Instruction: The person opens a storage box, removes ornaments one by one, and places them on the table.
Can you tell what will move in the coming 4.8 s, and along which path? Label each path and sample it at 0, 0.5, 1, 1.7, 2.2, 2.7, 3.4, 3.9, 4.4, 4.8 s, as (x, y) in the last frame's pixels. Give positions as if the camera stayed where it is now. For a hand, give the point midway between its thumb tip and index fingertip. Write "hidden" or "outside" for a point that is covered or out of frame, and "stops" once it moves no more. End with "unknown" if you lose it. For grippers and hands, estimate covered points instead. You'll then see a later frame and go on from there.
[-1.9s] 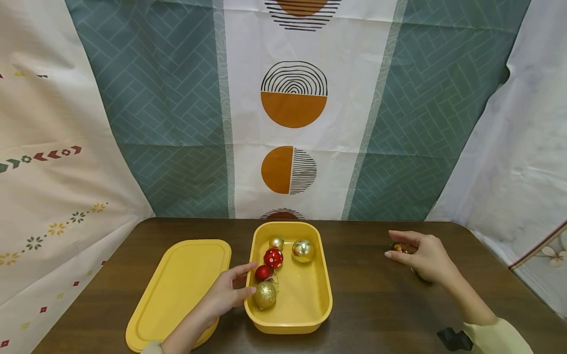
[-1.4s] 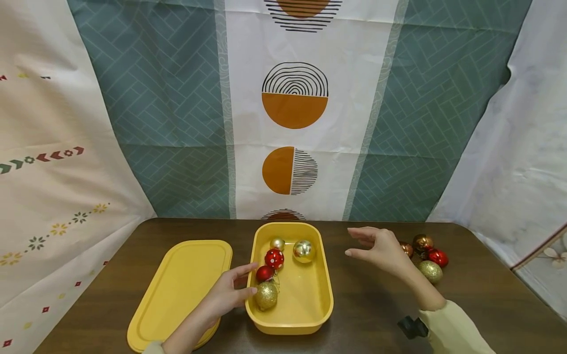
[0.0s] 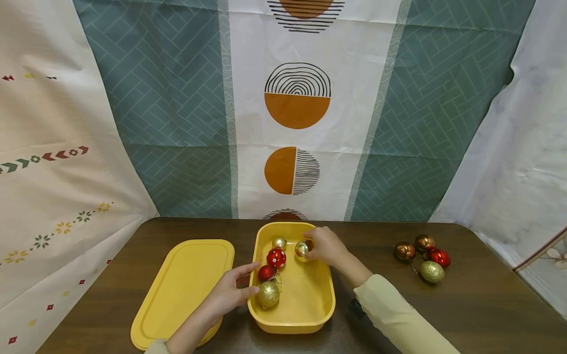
large shiny gold ball ornament: (305, 252) (304, 251) (306, 246) (357, 242) (402, 260) (425, 273) (430, 283) (431, 283) (429, 282) (422, 282)
right hand: (302, 250) (303, 253) (304, 247) (361, 245) (406, 262) (429, 275) (435, 284) stops

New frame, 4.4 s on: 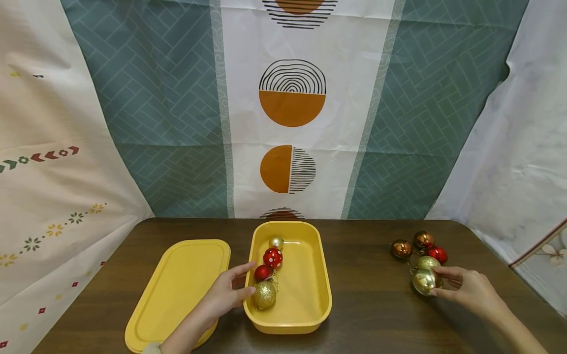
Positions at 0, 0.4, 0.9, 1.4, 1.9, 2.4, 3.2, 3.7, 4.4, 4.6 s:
large shiny gold ball ornament: (424, 282) (418, 282) (395, 266) stops
gold glitter ball ornament: (265, 294) (265, 294) (265, 294) (265, 294) (265, 294) (265, 294) (264, 294) (278, 285) (344, 259) (368, 259)
right hand: (431, 283) (429, 284) (403, 271) (338, 264) (294, 274) (266, 290) (260, 294) (276, 283) (344, 260) (370, 259)

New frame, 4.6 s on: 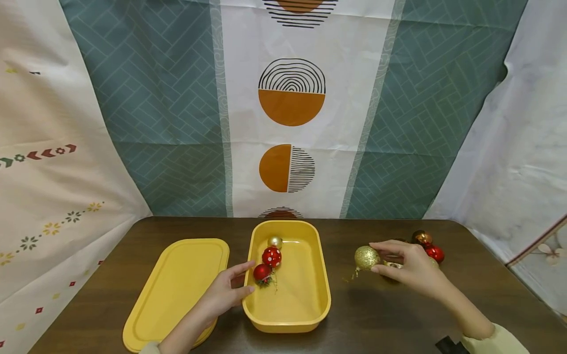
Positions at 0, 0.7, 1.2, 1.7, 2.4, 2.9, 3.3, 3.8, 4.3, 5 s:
gold glitter ball ornament: (367, 259) (429, 269) (437, 279) (436, 282) stops
right hand: (369, 259) (434, 271) (441, 279) (441, 283) (441, 282) (440, 281) (435, 273) (388, 258) (335, 253) (290, 254)

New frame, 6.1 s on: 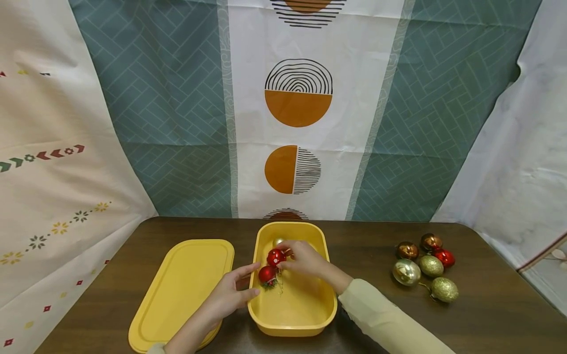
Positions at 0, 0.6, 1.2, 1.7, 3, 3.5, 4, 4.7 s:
red ornament with white dots: (276, 259) (278, 257) (304, 248) (360, 247) (430, 301) stops
right hand: (274, 258) (275, 257) (303, 248) (360, 249) (432, 301) (431, 301) (429, 300) (433, 297)

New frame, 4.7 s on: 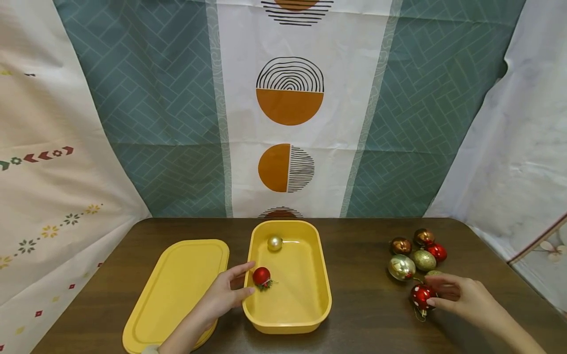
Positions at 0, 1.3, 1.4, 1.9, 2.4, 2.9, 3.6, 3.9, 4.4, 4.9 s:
red ornament with white dots: (423, 297) (443, 323) stops
small matte red ball ornament: (261, 276) (261, 276) (261, 276) (261, 276) (261, 276) (260, 280) (283, 272) (307, 266) (364, 260) (407, 271)
right hand: (426, 291) (312, 267) (302, 268) (270, 271) (260, 277) (258, 281) (280, 275) (305, 268) (364, 262) (408, 272)

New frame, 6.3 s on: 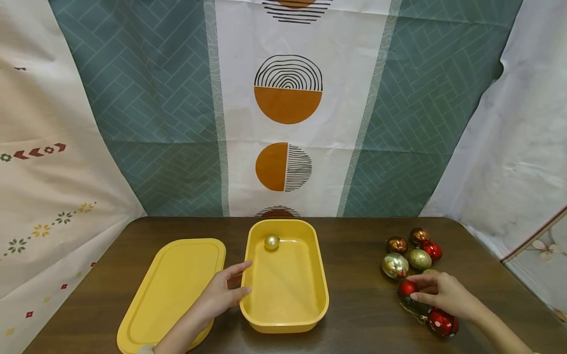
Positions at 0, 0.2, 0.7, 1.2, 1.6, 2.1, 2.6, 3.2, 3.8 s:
right hand: (407, 290) (406, 290) (410, 286) (399, 271) (363, 257) (319, 248) (287, 242) (274, 243) (269, 245)

